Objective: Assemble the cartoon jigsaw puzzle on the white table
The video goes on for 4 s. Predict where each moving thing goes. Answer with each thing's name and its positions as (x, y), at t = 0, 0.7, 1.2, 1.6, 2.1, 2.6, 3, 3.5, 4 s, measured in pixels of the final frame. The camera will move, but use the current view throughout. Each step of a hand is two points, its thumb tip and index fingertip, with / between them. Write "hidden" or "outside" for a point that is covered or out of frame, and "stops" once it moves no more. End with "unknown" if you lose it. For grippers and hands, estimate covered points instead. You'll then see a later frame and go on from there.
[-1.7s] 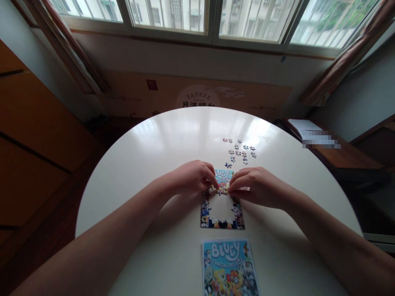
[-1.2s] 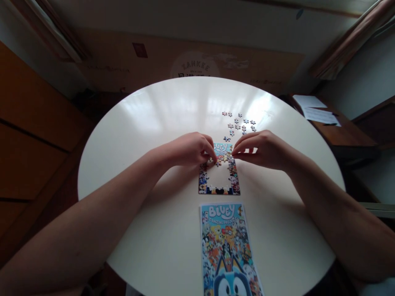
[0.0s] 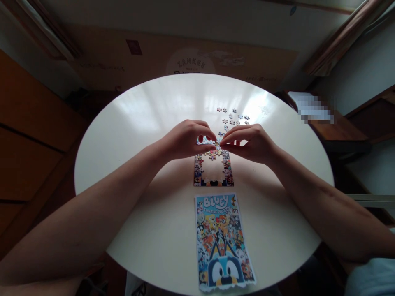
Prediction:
orange and white jigsaw piece: (218, 145) (219, 140) (217, 139) (221, 134) (222, 136) (221, 135) (221, 136) (248, 104) (245, 121)
left hand: (215, 147)/(215, 144) (215, 144)/(215, 141) (214, 143)/(214, 142) (206, 126)/(208, 126) (185, 102)/(194, 119) (185, 111)/(188, 129) (183, 109)/(187, 128) (180, 108)/(185, 128) (172, 108)/(176, 125)
right hand: (223, 148)/(220, 149) (222, 144)/(218, 138) (219, 144)/(216, 141) (226, 138)/(222, 137) (226, 139)/(223, 137) (226, 139)/(223, 138) (225, 140)/(222, 139) (253, 109)/(252, 106) (250, 125)/(247, 125)

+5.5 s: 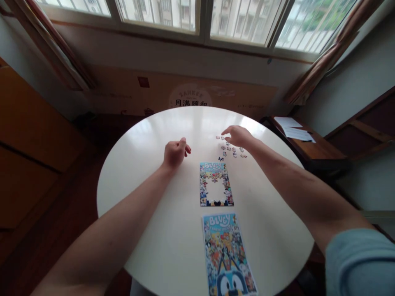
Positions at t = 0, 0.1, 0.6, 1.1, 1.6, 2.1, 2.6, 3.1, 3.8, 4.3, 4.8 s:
pinkish-red jigsaw piece: (218, 137) (218, 137) (219, 139) (218, 140) (218, 140) (216, 138) (235, 169) stops
right hand: (226, 141)/(221, 138) (222, 139)/(217, 137) (221, 141)/(218, 140) (222, 140)/(218, 139) (221, 141)/(218, 139) (220, 140)/(215, 140) (239, 169)/(234, 171) (238, 166)/(234, 168) (229, 151)/(227, 150) (228, 150)/(227, 150) (230, 152)/(231, 152)

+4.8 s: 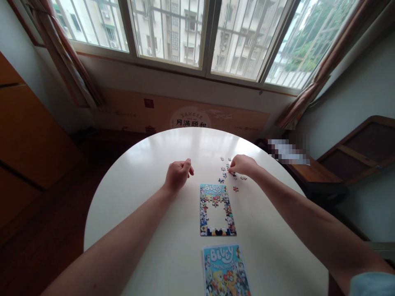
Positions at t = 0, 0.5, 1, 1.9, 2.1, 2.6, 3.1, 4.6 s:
multicoloured jigsaw piece: (230, 170) (229, 161) (217, 176) (198, 171) (197, 170) (200, 169) (202, 169) (217, 182)
left hand: (190, 160)/(192, 175) (193, 161)/(194, 176) (216, 177)/(216, 179) (196, 172)/(194, 172) (195, 172)/(194, 172) (197, 171)/(196, 170) (199, 170)/(198, 170) (214, 185)/(215, 185)
right hand: (231, 171)/(233, 172) (227, 164)/(232, 165) (218, 179)/(218, 180) (239, 171)/(236, 171) (240, 171)/(236, 170) (240, 171)/(237, 169) (240, 169)/(237, 167) (220, 185)/(215, 181)

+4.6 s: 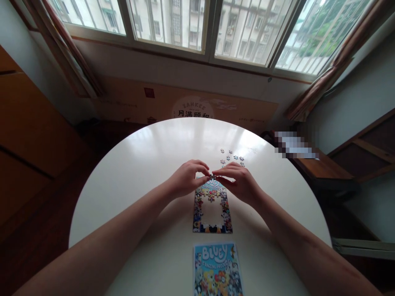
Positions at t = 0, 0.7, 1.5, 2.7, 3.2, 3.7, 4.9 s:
multicoloured jigsaw piece: (212, 176) (214, 179) (215, 183) (213, 186) (210, 200) (210, 200) (232, 180)
left hand: (210, 179)/(211, 179) (213, 177)/(213, 179) (214, 180)/(214, 182) (213, 187)/(211, 189) (209, 202)/(207, 206) (209, 202)/(206, 205) (207, 189)/(211, 191)
right hand: (216, 179)/(210, 175) (215, 183)/(216, 183) (216, 186)/(215, 186) (217, 192)/(215, 193) (213, 208)/(211, 207) (213, 207)/(214, 201) (237, 187)/(234, 186)

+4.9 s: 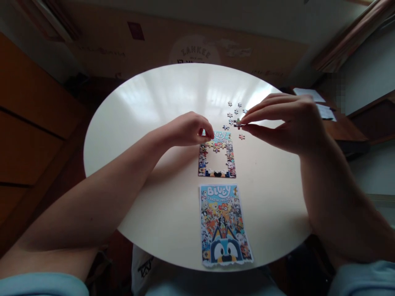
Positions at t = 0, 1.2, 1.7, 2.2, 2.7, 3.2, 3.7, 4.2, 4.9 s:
multicoloured jigsaw piece: (238, 123) (215, 156) stops
left hand: (208, 140)/(212, 142) (210, 148)/(215, 150) (210, 147)/(215, 149) (210, 146)/(216, 148) (209, 140)/(215, 144) (208, 132)/(213, 135) (208, 128)/(210, 129) (206, 124)/(208, 124) (192, 111)/(197, 112)
right hand: (244, 129)/(239, 129) (220, 162)/(217, 164) (219, 162)/(217, 165) (219, 162)/(218, 165) (219, 161)/(217, 164) (225, 153)/(221, 155) (238, 135)/(236, 136) (239, 135)/(236, 135) (341, 78)/(373, 54)

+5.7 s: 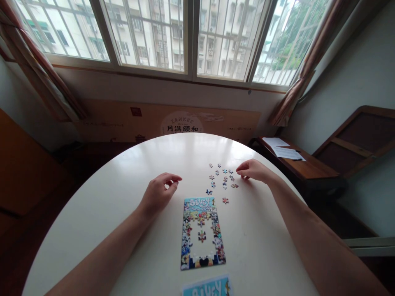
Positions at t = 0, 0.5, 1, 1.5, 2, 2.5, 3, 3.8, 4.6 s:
dark blue patterned jigsaw piece: (232, 178) (232, 177) (218, 174) (205, 201) (203, 203) (205, 203) (206, 210) (203, 227) (202, 230)
left hand: (178, 182)/(182, 182) (178, 183)/(183, 183) (190, 190)/(195, 189) (203, 204)/(203, 206) (201, 204)/(202, 206) (202, 199)/(202, 201) (205, 208)/(204, 209) (201, 218)/(207, 222) (200, 225)/(206, 227)
right hand: (237, 175)/(236, 174) (234, 180)/(232, 179) (222, 178)/(216, 176) (207, 203)/(202, 194) (207, 203)/(203, 195) (211, 202)/(211, 201) (213, 208)/(210, 209) (214, 227)/(207, 232) (211, 232)/(208, 235)

